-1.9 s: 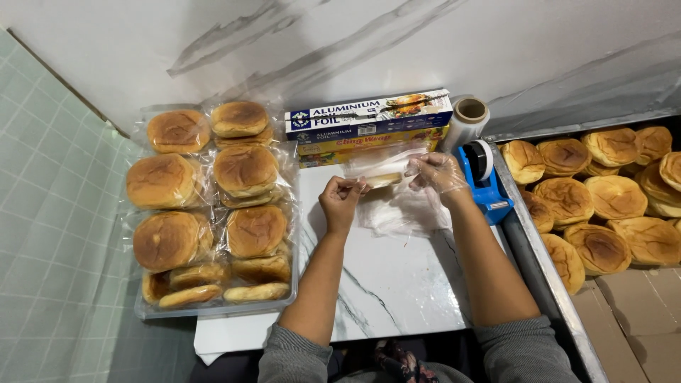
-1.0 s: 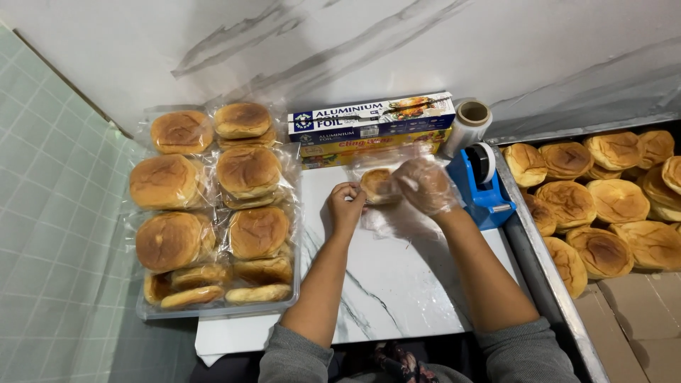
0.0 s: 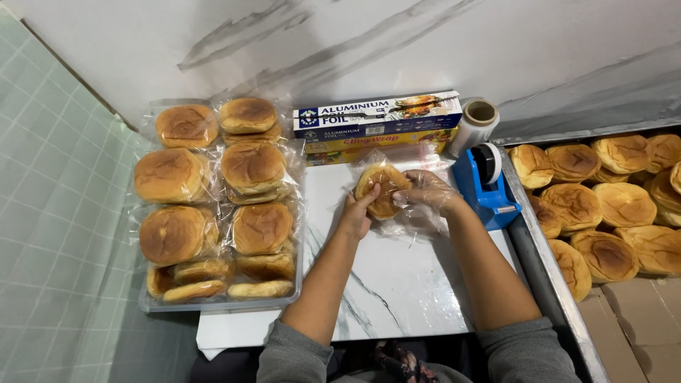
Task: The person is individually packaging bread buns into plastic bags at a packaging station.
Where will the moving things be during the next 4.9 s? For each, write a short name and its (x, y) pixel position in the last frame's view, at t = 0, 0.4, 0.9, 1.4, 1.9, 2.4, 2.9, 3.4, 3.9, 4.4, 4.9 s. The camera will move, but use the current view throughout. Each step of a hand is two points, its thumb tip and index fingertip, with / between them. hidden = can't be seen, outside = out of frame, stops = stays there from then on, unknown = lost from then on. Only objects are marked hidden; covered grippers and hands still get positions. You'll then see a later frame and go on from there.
bun in clear plastic bag: (382, 190) (366, 185) (357, 190) (168, 99) (183, 112) (183, 121) stops
clear plastic bag: hidden (399, 193) (399, 193) (399, 193) (399, 193) (399, 193) (405, 185) (405, 182) (401, 183) (403, 171) (401, 184)
left hand: (379, 185)/(374, 178) (353, 177)/(360, 178) (348, 190)/(347, 187) (146, 101)/(156, 100) (192, 114)/(134, 91) (236, 133)/(197, 107) (407, 200)/(411, 178) (397, 195)/(405, 184) (399, 191)/(404, 169) (383, 183)/(374, 163) (400, 190)/(393, 180)
right hand: (395, 196)/(393, 183) (422, 165)/(417, 170) (408, 173)/(413, 175) (406, 172)/(412, 175) (406, 172)/(411, 176) (406, 185)/(406, 180) (444, 150)/(441, 148) (448, 147)/(446, 146) (418, 171)/(435, 143) (425, 166)/(461, 118) (414, 170)/(419, 165)

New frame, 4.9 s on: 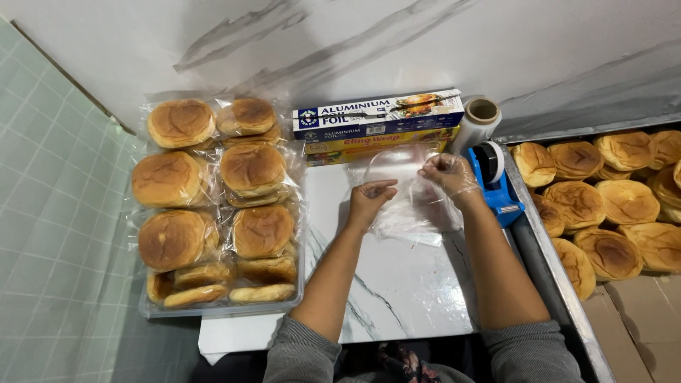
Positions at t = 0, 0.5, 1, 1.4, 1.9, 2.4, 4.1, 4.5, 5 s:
left hand: (402, 190)/(395, 181) (392, 190)/(377, 190) (391, 186)/(381, 174) (392, 185)/(387, 168) (408, 204)/(404, 180) (374, 178)/(392, 176) (351, 172)/(363, 163) (349, 171)/(360, 162) (346, 172)/(358, 163)
right hand: (415, 170)/(420, 165) (419, 171)/(413, 171) (447, 166)/(412, 162) (428, 183)/(409, 159) (415, 191)/(393, 164) (407, 189)/(389, 165) unknown

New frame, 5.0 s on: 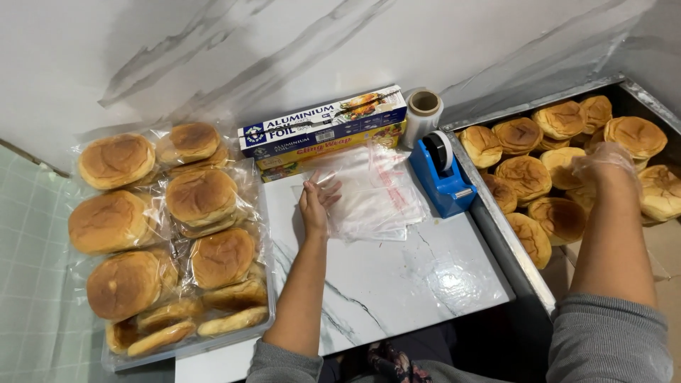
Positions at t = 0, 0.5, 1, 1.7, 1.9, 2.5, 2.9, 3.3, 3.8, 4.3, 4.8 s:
clear plastic bag: (360, 189) (359, 190) (358, 189) (359, 190) (360, 187) (363, 187) (357, 187) (356, 183) (353, 183) (338, 170) (342, 167)
pale golden bun: (564, 167) (567, 169) (608, 117) (377, 172) (376, 176) (377, 173) (351, 185) (345, 182) (340, 182) (321, 175) (330, 175)
left hand: (304, 182)/(317, 170) (302, 184)/(315, 172) (300, 184)/(315, 171) (301, 182)/(318, 173) (310, 180)/(321, 173) (340, 183)/(320, 167) (356, 200)/(340, 178) (352, 198)/(335, 175) (351, 196)/(334, 178) (319, 179)/(315, 173) (333, 180)/(325, 168)
right hand: (569, 162)/(588, 160) (557, 184)/(592, 175) (619, 119)/(601, 131) (383, 175)/(379, 154) (382, 174)/(379, 158) (385, 173)/(384, 153) (358, 183)/(356, 167) (362, 184)/(359, 166) (367, 166)/(363, 157) (376, 164)/(378, 156) (365, 155)/(360, 146)

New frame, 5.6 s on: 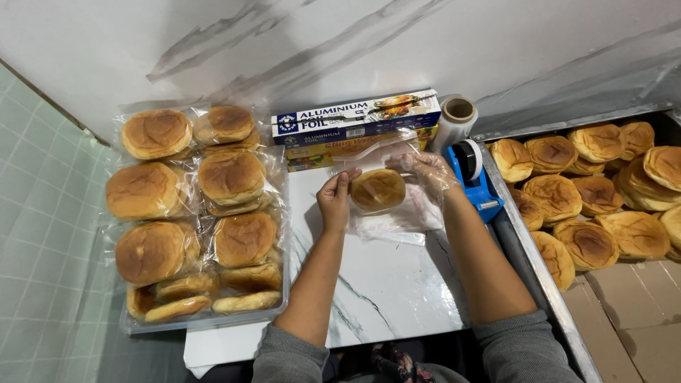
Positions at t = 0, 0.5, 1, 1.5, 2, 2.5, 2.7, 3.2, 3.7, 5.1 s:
clear plastic bag: (378, 179) (374, 181) (371, 171) (377, 181) (374, 184) (377, 173) (385, 163) (374, 191) (386, 193) (281, 153)
pale golden bun: (378, 189) (373, 187) (371, 173) (375, 184) (373, 184) (380, 170) (385, 163) (373, 191) (385, 193) (278, 153)
left hand: (343, 172)/(352, 166) (339, 171)/(346, 168) (343, 170)/(354, 176) (351, 181)/(351, 192) (356, 192)/(354, 200) (356, 179)/(337, 160) (366, 182)/(345, 159) (379, 192)/(370, 182) (384, 204)/(371, 171) (258, 160)/(241, 154)
right hand: (399, 156)/(395, 155) (402, 160)/(404, 155) (405, 156)/(405, 154) (411, 172)/(414, 177) (392, 179)/(389, 175) (387, 181)/(392, 171) (388, 172)/(390, 164) (381, 183)/(388, 181) (407, 154)/(403, 157) (391, 189)/(392, 178)

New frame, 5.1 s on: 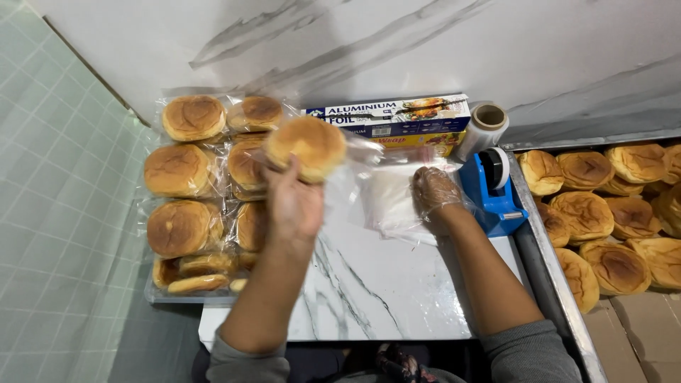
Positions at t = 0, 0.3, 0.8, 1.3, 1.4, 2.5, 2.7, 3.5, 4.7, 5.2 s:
clear plastic bag: (309, 148) (176, 86) (195, 104) stops
pale golden bun: (305, 148) (175, 86) (195, 104) stops
clear plastic bag: (402, 198) (402, 198) (402, 198) (402, 198) (402, 198) (414, 189) (417, 189) (410, 182) (410, 187) (411, 190)
left hand: (286, 153)/(271, 146) (171, 92)/(118, 115) (199, 106)/(164, 86) (199, 99)/(188, 90) (202, 96)/(184, 84) (414, 219)/(413, 194) (410, 214)/(417, 196) (401, 194)/(377, 163) (398, 183)/(392, 180) (400, 187)/(391, 186)
right hand: (413, 194)/(415, 182) (414, 186)/(416, 181) (414, 188)/(416, 182) (413, 186)/(415, 180) (414, 187)/(415, 181) (462, 146)/(457, 152) (472, 144)/(466, 152) (439, 162)/(449, 140) (431, 174)/(431, 175) (429, 178)/(426, 179)

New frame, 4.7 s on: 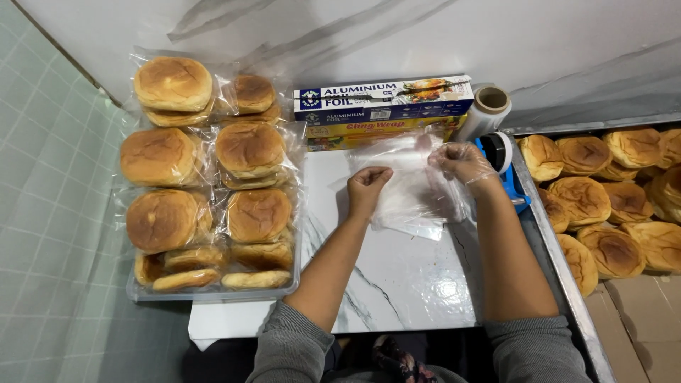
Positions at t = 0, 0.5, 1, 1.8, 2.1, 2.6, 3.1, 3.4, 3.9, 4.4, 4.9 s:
clear plastic bag: (406, 173) (409, 177) (408, 176) (407, 174) (408, 177) (413, 177) (420, 168) (424, 162) (427, 163) (425, 189) (423, 178)
left hand: (395, 170)/(389, 166) (398, 174)/(387, 173) (398, 173)/(387, 169) (393, 171)/(387, 166) (394, 173)/(384, 171) (405, 181)/(396, 163) (400, 175)/(395, 156) (403, 178)/(399, 157) (400, 179)/(399, 156) (408, 191)/(404, 163) (377, 162)/(356, 141)
right hand: (429, 160)/(430, 161) (430, 164)/(426, 166) (421, 177)/(420, 166) (438, 165)/(426, 159) (437, 152)/(428, 155) (439, 172)/(413, 160) (431, 169)/(406, 150) (440, 157)/(428, 115) (447, 150)/(422, 119) (425, 152)/(387, 163) (427, 153)/(401, 133)

